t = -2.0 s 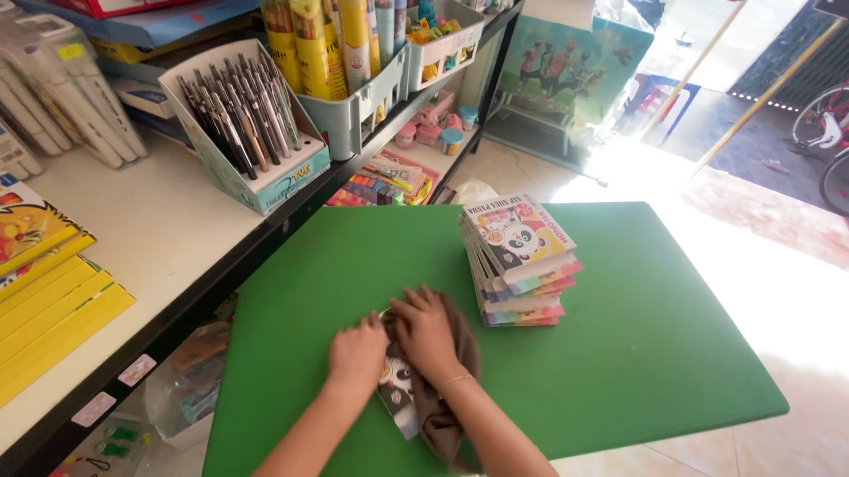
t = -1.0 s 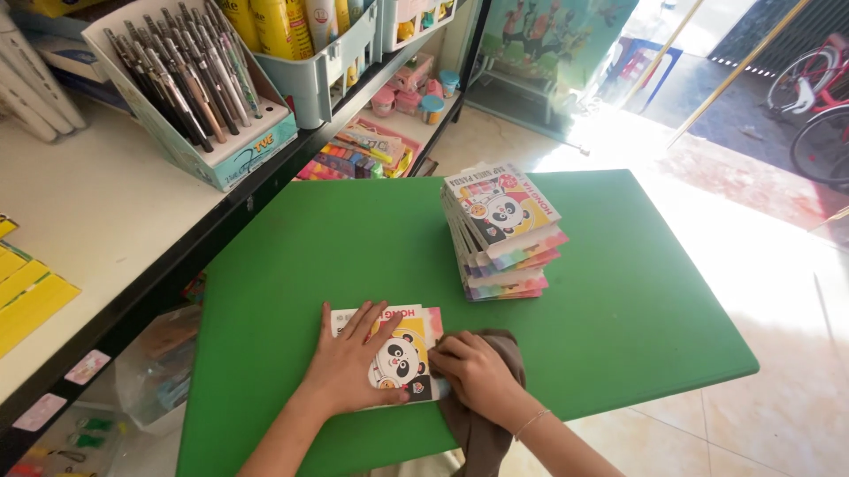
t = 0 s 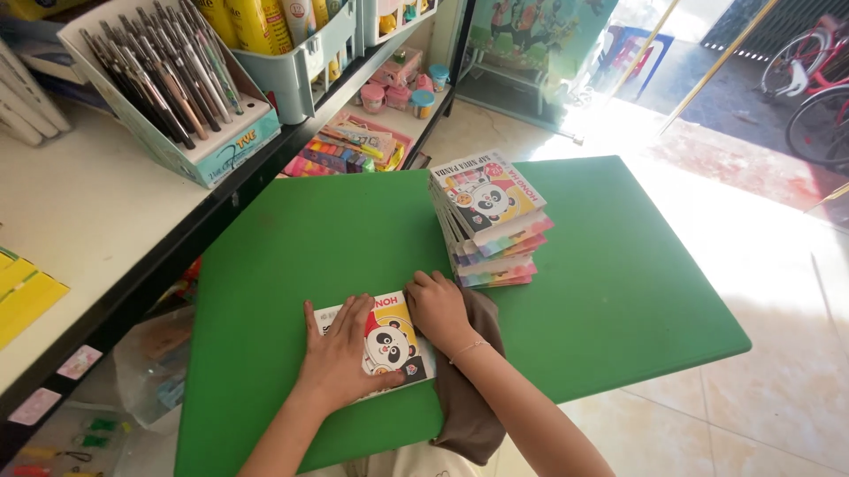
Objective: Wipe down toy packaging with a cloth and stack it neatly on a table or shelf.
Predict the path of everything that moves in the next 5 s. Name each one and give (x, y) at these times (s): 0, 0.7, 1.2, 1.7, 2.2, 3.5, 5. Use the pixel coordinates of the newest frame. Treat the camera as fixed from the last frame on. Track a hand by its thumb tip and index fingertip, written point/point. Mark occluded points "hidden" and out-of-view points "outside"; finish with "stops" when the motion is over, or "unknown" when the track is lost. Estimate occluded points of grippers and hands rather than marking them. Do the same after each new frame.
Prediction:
brown cloth: (471, 384) (480, 387) (515, 389) (496, 393) (478, 390) (440, 373) (433, 364)
panda crayon box: (375, 344) (379, 344) (374, 348) (373, 342) (357, 366) (345, 368) (341, 356)
left hand: (404, 385)/(370, 297) (400, 378)/(372, 296) (395, 413)/(377, 312) (349, 350)/(362, 317) (352, 362)/(329, 300) (344, 429)/(282, 318) (307, 349)/(300, 322)
right hand: (412, 296)/(413, 293) (416, 317)/(419, 312) (452, 371)/(446, 356) (494, 323)/(494, 312) (409, 358)/(399, 335) (362, 342)/(354, 319) (334, 352)/(323, 326)

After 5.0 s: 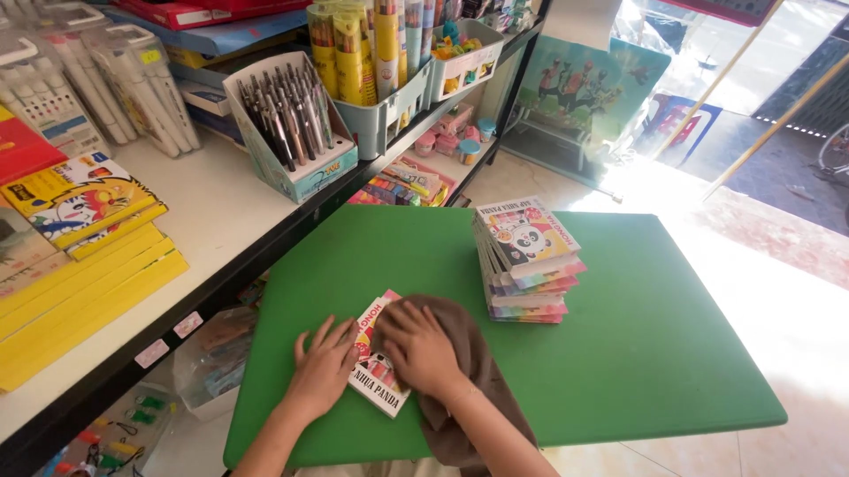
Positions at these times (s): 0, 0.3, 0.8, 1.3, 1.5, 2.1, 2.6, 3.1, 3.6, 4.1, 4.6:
brown cloth: (464, 378) (456, 371) (501, 361) (488, 338) (488, 338) (488, 338) (488, 338) (488, 338) (488, 338) hidden hidden
panda crayon box: (385, 355) (367, 353) (393, 352) (330, 300) (277, 254) (212, 191) (204, 171) (200, 171) (179, 170) (197, 171) (196, 171)
clear marker case with yellow sticker: (157, 87) (157, 87) (157, 87) (157, 87) (157, 87) (157, 87) (157, 87) (157, 87) (152, 67) (148, 68) outside
left hand: (357, 344)/(352, 321) (340, 334)/(357, 317) (367, 355)/(347, 333) (292, 335)/(279, 323) (252, 300)/(219, 282) (263, 264)/(226, 237) (254, 235)/(199, 211) (250, 231)/(203, 207) (242, 213)/(219, 188) (237, 209)/(222, 174) (244, 206)/(228, 179)
right hand: (382, 348)/(374, 324) (358, 348)/(360, 312) (433, 366)/(449, 349) (384, 345)/(388, 286) (334, 284)/(343, 232) (265, 202)/(279, 178) (246, 207)/(236, 185) (248, 204)/(240, 187) (135, 88)/(127, 9) (131, 67)/(116, 7) outside

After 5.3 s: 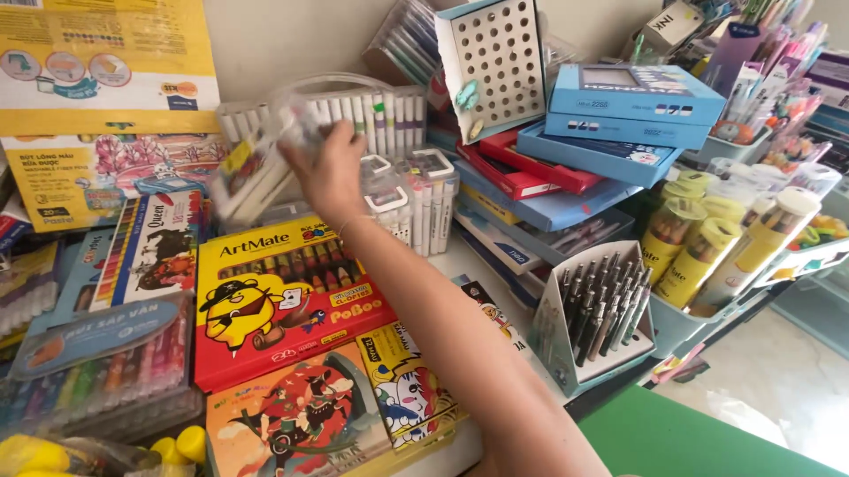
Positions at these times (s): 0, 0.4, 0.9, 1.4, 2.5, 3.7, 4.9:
panda crayon box: (486, 315) (478, 308) (450, 348) (452, 336) (451, 317) (461, 328) (461, 328)
clear marker case with yellow sticker: (265, 162) (250, 194) (253, 205) stops
left hand: (496, 429)/(480, 398) (503, 438)/(488, 403) (506, 393)/(493, 354) (494, 347)/(452, 309) (456, 356)/(444, 333) outside/(624, 464) outside
right hand: (282, 147)/(328, 126) (303, 193)/(299, 168) (398, 347)/(392, 257) (478, 373)/(468, 324) (489, 326)/(484, 324) outside/(644, 474) outside

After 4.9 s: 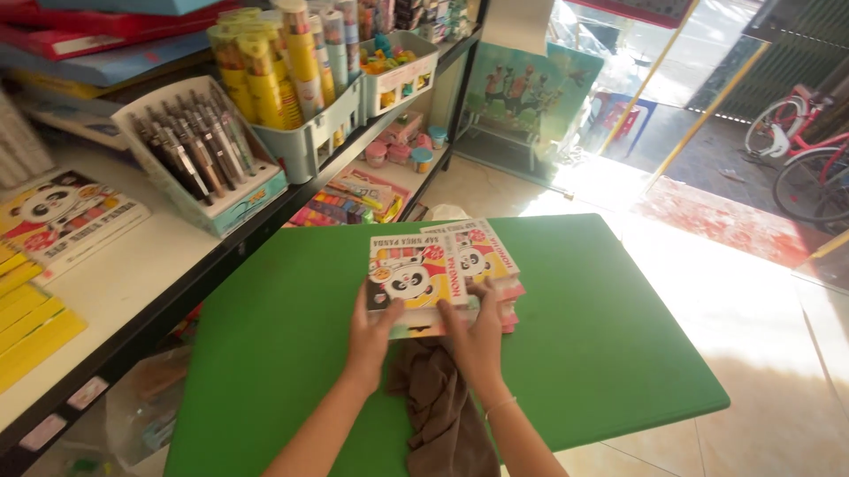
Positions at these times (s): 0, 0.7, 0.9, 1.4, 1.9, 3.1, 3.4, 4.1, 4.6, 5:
brown cloth: (438, 411) (366, 462) (352, 423) (319, 402) (335, 391) (351, 392) (320, 416) (328, 394) (350, 387) (361, 390)
panda crayon box: (417, 281) (337, 406) (334, 386) (321, 421) (340, 404) (340, 403) (336, 430) (329, 417) (326, 418) (337, 390)
left hand: (403, 298)/(378, 272) (306, 391)/(295, 366) (303, 467)/(282, 353) (300, 475)/(270, 356) outside/(287, 355) (323, 473)/(286, 357) outside/(290, 359) (320, 457)/(296, 365) (326, 458)/(291, 363) (322, 463)/(286, 362)
right hand: (444, 302)/(472, 288) (405, 364)/(410, 346) (327, 421)/(319, 388) (290, 399)/(281, 353) (327, 372)/(325, 334) (327, 350)/(333, 330) (297, 391)/(294, 359) (294, 389)/(289, 358) (287, 376)/(291, 349) (338, 390)/(334, 352)

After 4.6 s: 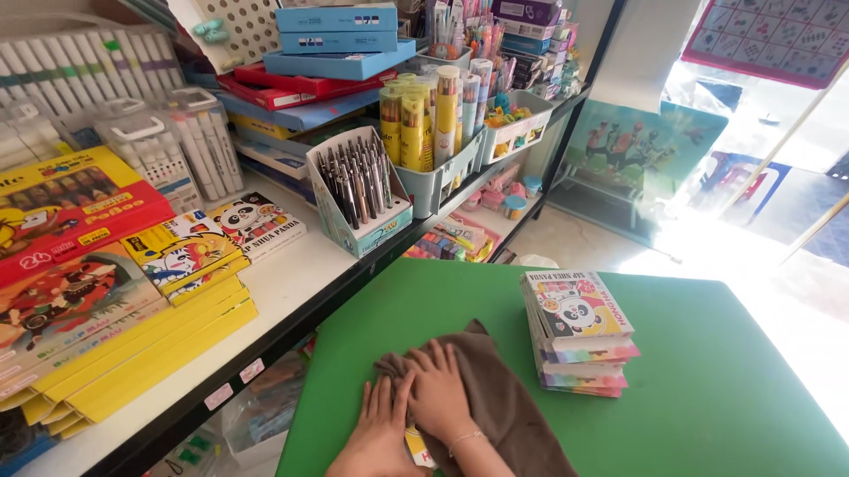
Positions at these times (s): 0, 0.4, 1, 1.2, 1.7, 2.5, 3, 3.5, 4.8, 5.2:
brown cloth: (491, 397) (519, 405) (521, 420) (536, 424) (530, 409) (494, 413) (497, 416) (498, 412) (496, 423) (500, 410)
panda crayon box: (418, 435) (429, 407) (432, 406) (443, 409) (428, 412) (413, 448) (404, 470) (400, 459) (418, 408) (414, 441)
left hand: (429, 471)/(405, 372) (427, 474)/(403, 370) outside/(407, 367) outside/(421, 380) (405, 384)/(402, 385) outside/(386, 384) outside/(393, 389) (398, 452)/(394, 386) outside/(400, 386) outside/(396, 385)
right hand: (401, 383)/(404, 359) (448, 406)/(446, 368) (446, 420)/(445, 390) (508, 376)/(510, 363) (538, 403)/(537, 373) (403, 444)/(403, 397) (400, 445)/(402, 393) (404, 429)/(413, 380) (409, 465)/(413, 414) (418, 405)/(423, 365)

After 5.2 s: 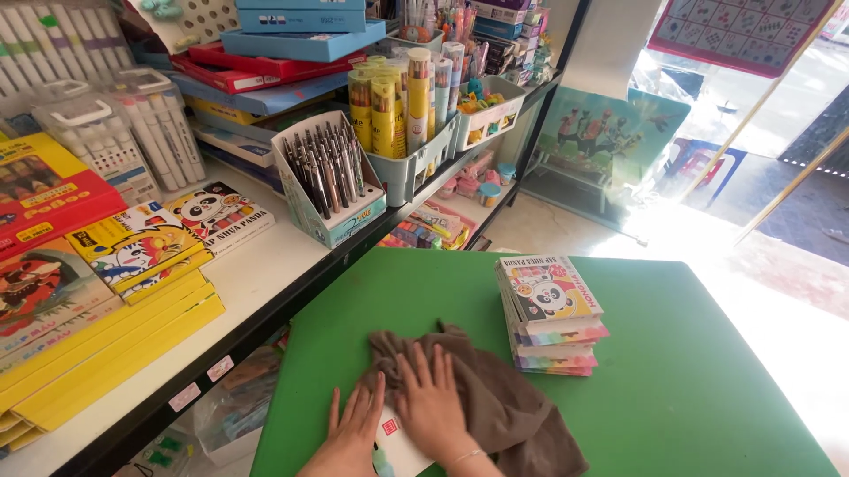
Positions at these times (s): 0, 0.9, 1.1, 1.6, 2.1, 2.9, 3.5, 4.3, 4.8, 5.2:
brown cloth: (480, 395) (474, 409) (481, 401) (472, 408) (493, 401) (490, 392) (420, 412) stops
panda crayon box: (395, 431) (390, 430) (406, 427) (400, 420) (400, 407) (409, 393) (380, 353) (367, 331) (290, 258) (262, 225)
left hand: (398, 473)/(376, 376) outside/(378, 373) outside/(378, 370) outside/(382, 369) (394, 466)/(387, 411) (370, 375)/(370, 375) (285, 332)/(310, 333) (273, 303)/(300, 298) (322, 335)/(299, 281) (290, 315)/(279, 269)
right hand: (398, 395)/(402, 355) (388, 450)/(389, 395) (423, 421)/(419, 372) (407, 444)/(401, 397) (443, 368)/(439, 365) (474, 323)/(463, 345) (463, 345)/(444, 306) (416, 312)/(410, 282) (341, 254)/(358, 239) (287, 249)/(317, 236)

